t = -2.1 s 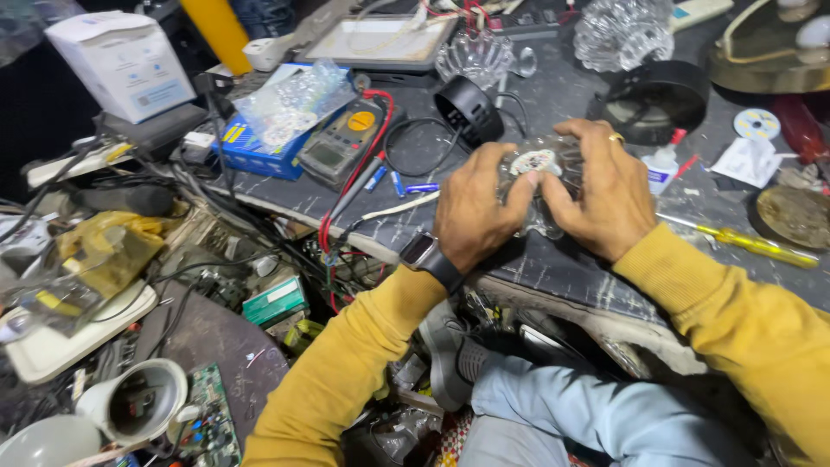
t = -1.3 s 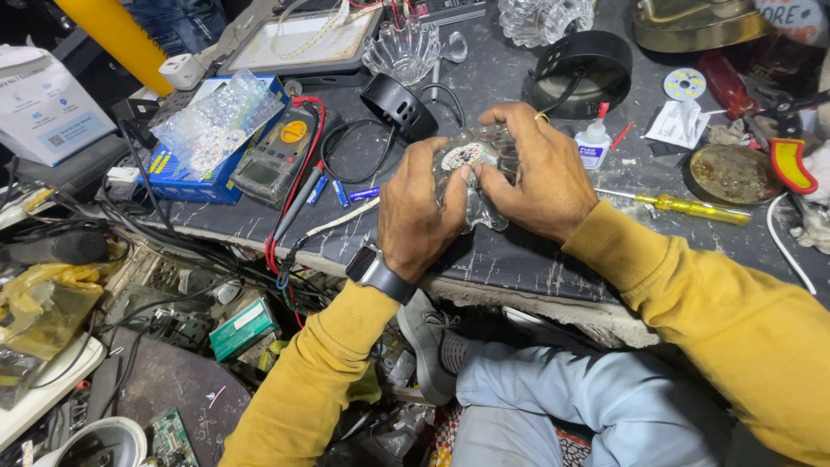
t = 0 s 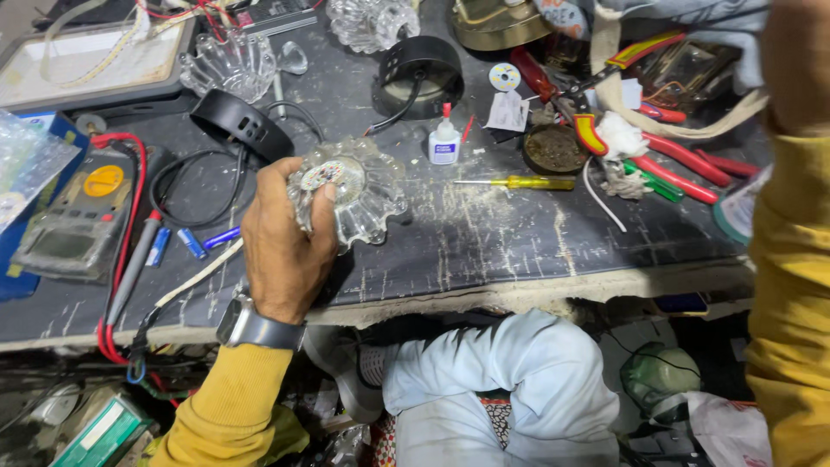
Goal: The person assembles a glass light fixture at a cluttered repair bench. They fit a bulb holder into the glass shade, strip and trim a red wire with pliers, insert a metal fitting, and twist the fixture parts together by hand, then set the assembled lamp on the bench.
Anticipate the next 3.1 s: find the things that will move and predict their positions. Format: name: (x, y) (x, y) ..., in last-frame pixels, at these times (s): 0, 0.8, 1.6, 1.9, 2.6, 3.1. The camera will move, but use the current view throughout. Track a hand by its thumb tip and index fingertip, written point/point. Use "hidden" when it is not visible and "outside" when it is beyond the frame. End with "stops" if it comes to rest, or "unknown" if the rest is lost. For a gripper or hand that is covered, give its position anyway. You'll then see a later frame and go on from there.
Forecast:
right hand: (724, 1)/outside (548, 155)/(560, 143) (532, 147)/(522, 135) (533, 127)/(535, 116) (534, 104)/(531, 86) (511, 146)/(521, 136)

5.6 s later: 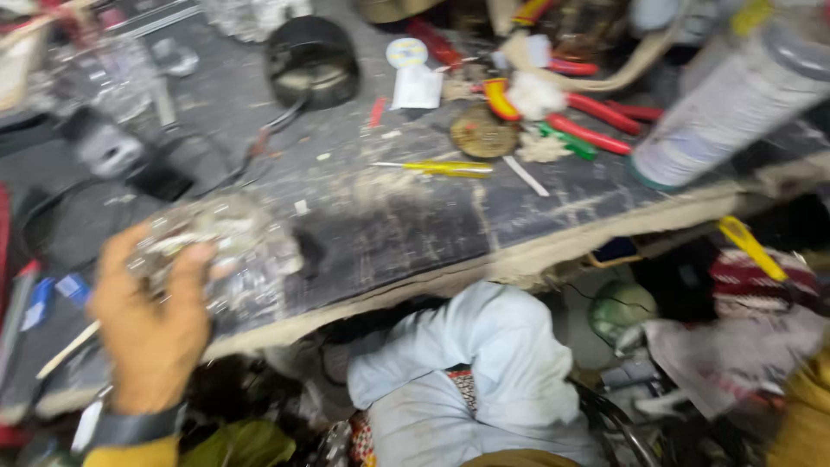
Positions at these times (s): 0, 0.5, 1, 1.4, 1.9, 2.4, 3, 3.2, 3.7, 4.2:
scalloped clear glass lamp shade: (223, 259) (232, 242) (234, 234) (218, 234) (239, 243) (243, 244) (235, 239) (231, 237) (221, 228) (239, 237)
round white LED board: (182, 244) (198, 232) (199, 222) (177, 232) hidden hidden (197, 231) (192, 224) (188, 222) (203, 227)
black slotted lamp base with cable: (119, 153) (119, 153) (119, 153) (103, 153) (100, 160) (109, 164) (120, 151) stops
left hand: (202, 239)/(172, 224) (208, 240)/(179, 218) (207, 227)/(188, 203) (192, 236)/(158, 206) (214, 256)/(166, 216) (215, 253)/(167, 217) (201, 244)/(166, 214) (200, 236)/(166, 215) (193, 233)/(160, 213) (219, 243)/(178, 204)

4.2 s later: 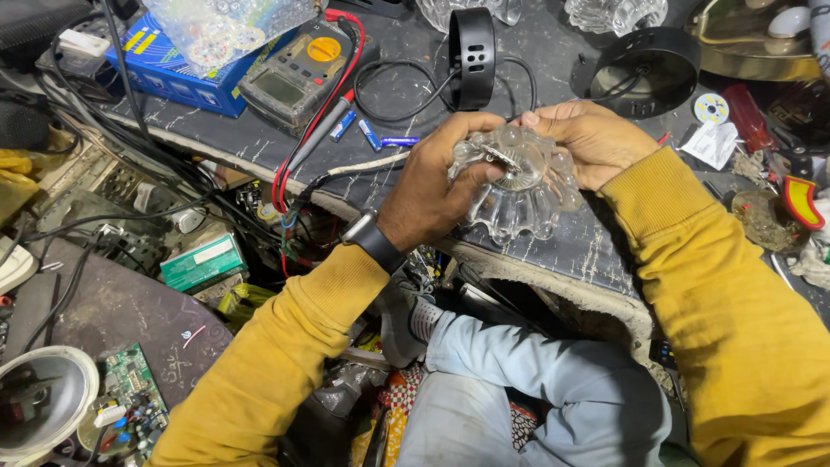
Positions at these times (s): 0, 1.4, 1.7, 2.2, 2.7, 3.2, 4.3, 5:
scalloped clear glass lamp shade: (516, 179) (508, 172) (508, 168) (511, 172) (513, 173) (497, 184) (501, 187) (508, 188)
short red wire sleeve: (663, 139) (663, 139) (663, 139) (663, 139) (663, 139) (663, 139) (663, 139) (745, 102)
left hand: (497, 174)/(495, 126) (498, 157)/(495, 131) (496, 155)/(492, 132) (501, 160)/(497, 136) (499, 163)/(497, 138) (500, 175)/(493, 145) (504, 169)/(486, 148) (510, 171)/(495, 146)
right hand: (510, 101)/(489, 122) (529, 65)/(515, 111) (584, 183)/(588, 177) (484, 249)/(515, 172) (482, 252)/(514, 169) (488, 246)/(507, 176) (713, 199)/(721, 190) (756, 108)/(765, 104)

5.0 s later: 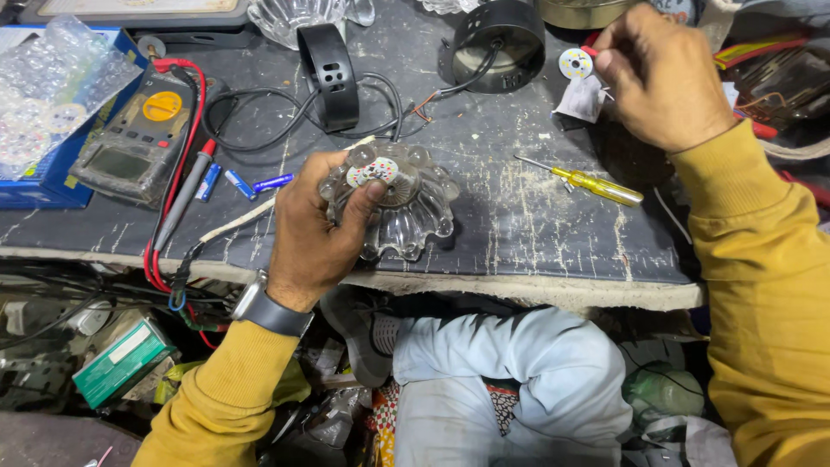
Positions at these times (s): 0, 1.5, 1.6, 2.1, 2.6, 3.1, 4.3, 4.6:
round white LED board: (372, 173) (398, 211) stops
short red wire sleeve: (590, 52) (584, 274) (568, 261) (563, 236) (553, 226) (541, 211) (529, 218) (529, 219)
pliers with red and yellow handles: (746, 54) (746, 54) (746, 54) (721, 50) (780, 131) (705, 190) (628, 249) (669, 195)
left hand: (382, 182)/(362, 160) (530, 297)/(575, 267) (539, 266)/(555, 252) (541, 244)/(536, 240) (534, 237)/(531, 231) (529, 225)/(523, 224) (522, 223)/(524, 219) (521, 222)/(528, 212)
right hand: (601, 55)/(608, 49) (649, 273)/(657, 264) (689, 188)/(708, 177) (672, 133)/(706, 78) (719, 224)/(791, 173) (645, 206)/(767, 146) (595, 273)/(584, 238) (630, 224)/(693, 154)

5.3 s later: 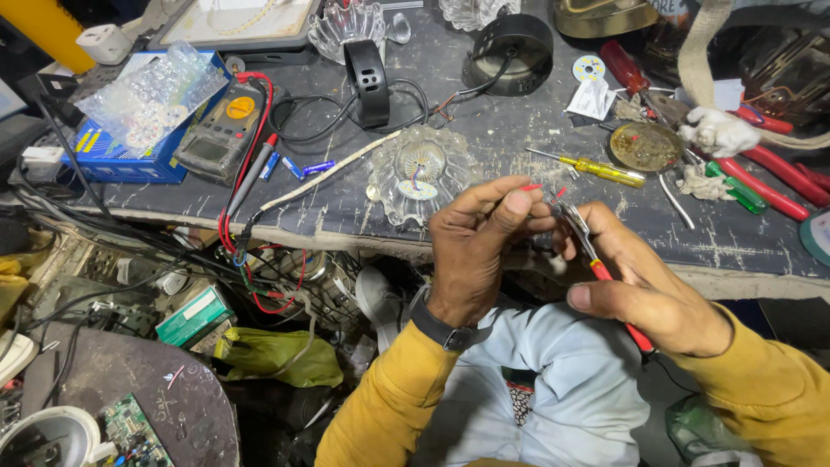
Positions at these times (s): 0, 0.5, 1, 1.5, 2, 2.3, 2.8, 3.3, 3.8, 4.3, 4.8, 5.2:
round white LED board: (418, 189) (418, 189) (418, 189) (418, 189) (418, 189) (418, 189) (418, 189) (407, 166) (409, 159) (419, 155) (399, 159) (394, 177)
short red wire sleeve: (530, 188) (544, 209) (552, 215) (554, 221) (506, 242) (492, 248) (494, 211) (496, 226) (463, 186) (460, 183) (429, 183) (425, 178)
pliers with red and yellow handles: (594, 259) (572, 264) (590, 262) (600, 268) (721, 136) (730, 180) stops
left hand: (518, 202)/(525, 183) (534, 220)/(541, 206) (541, 224)/(548, 217) (544, 225)/(554, 221) (500, 250)/(501, 237) (486, 257)/(483, 245) (435, 236)/(439, 196) (393, 168)/(400, 143) (398, 175)/(390, 144) (398, 166)/(397, 115) (389, 174)/(370, 110) (407, 200)/(395, 117)
right hand: (584, 301)/(558, 245) (545, 292)/(570, 209) (575, 295)/(562, 249) (582, 300)/(579, 233) (665, 168)/(697, 130) (506, 255)/(498, 237) (508, 216)/(508, 206) (508, 210)/(502, 201) (471, 183)/(467, 172) (465, 185)/(461, 170) (438, 190)/(440, 182) (417, 177)/(415, 161)

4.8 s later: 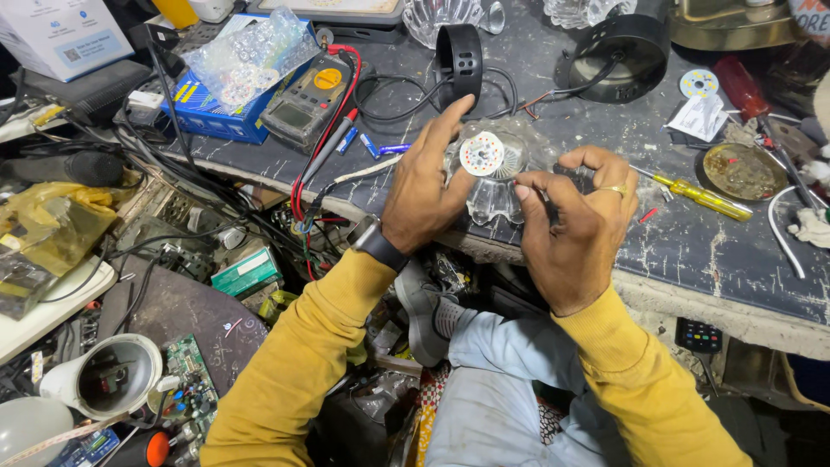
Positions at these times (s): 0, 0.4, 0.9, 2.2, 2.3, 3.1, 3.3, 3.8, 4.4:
scalloped clear glass lamp shade: (499, 169) (502, 167) (503, 166) (497, 164) (500, 165) (495, 168) (497, 169) (483, 172) (531, 207)
round white LED board: (481, 153) (478, 171) (475, 154) (470, 166) (472, 168) hidden hidden hidden hidden
short red wire sleeve: (512, 183) (507, 176) (501, 168) (493, 163) hidden hidden hidden hidden hidden
left hand: (468, 167)/(464, 98) (486, 196)/(496, 109) (473, 162)/(475, 111) (481, 176)/(460, 114) (483, 179)/(462, 116) (485, 157)/(462, 125) (487, 160)/(467, 123) (479, 173)/(487, 139) (498, 210)/(506, 161)
right hand: (520, 191)/(525, 184) (497, 174)/(499, 158) (505, 180)/(517, 175) (495, 159)/(538, 123) (503, 164)/(530, 131) (496, 155)/(522, 135) (492, 160)/(523, 139) (495, 168)/(523, 141) (654, 108)/(660, 90)

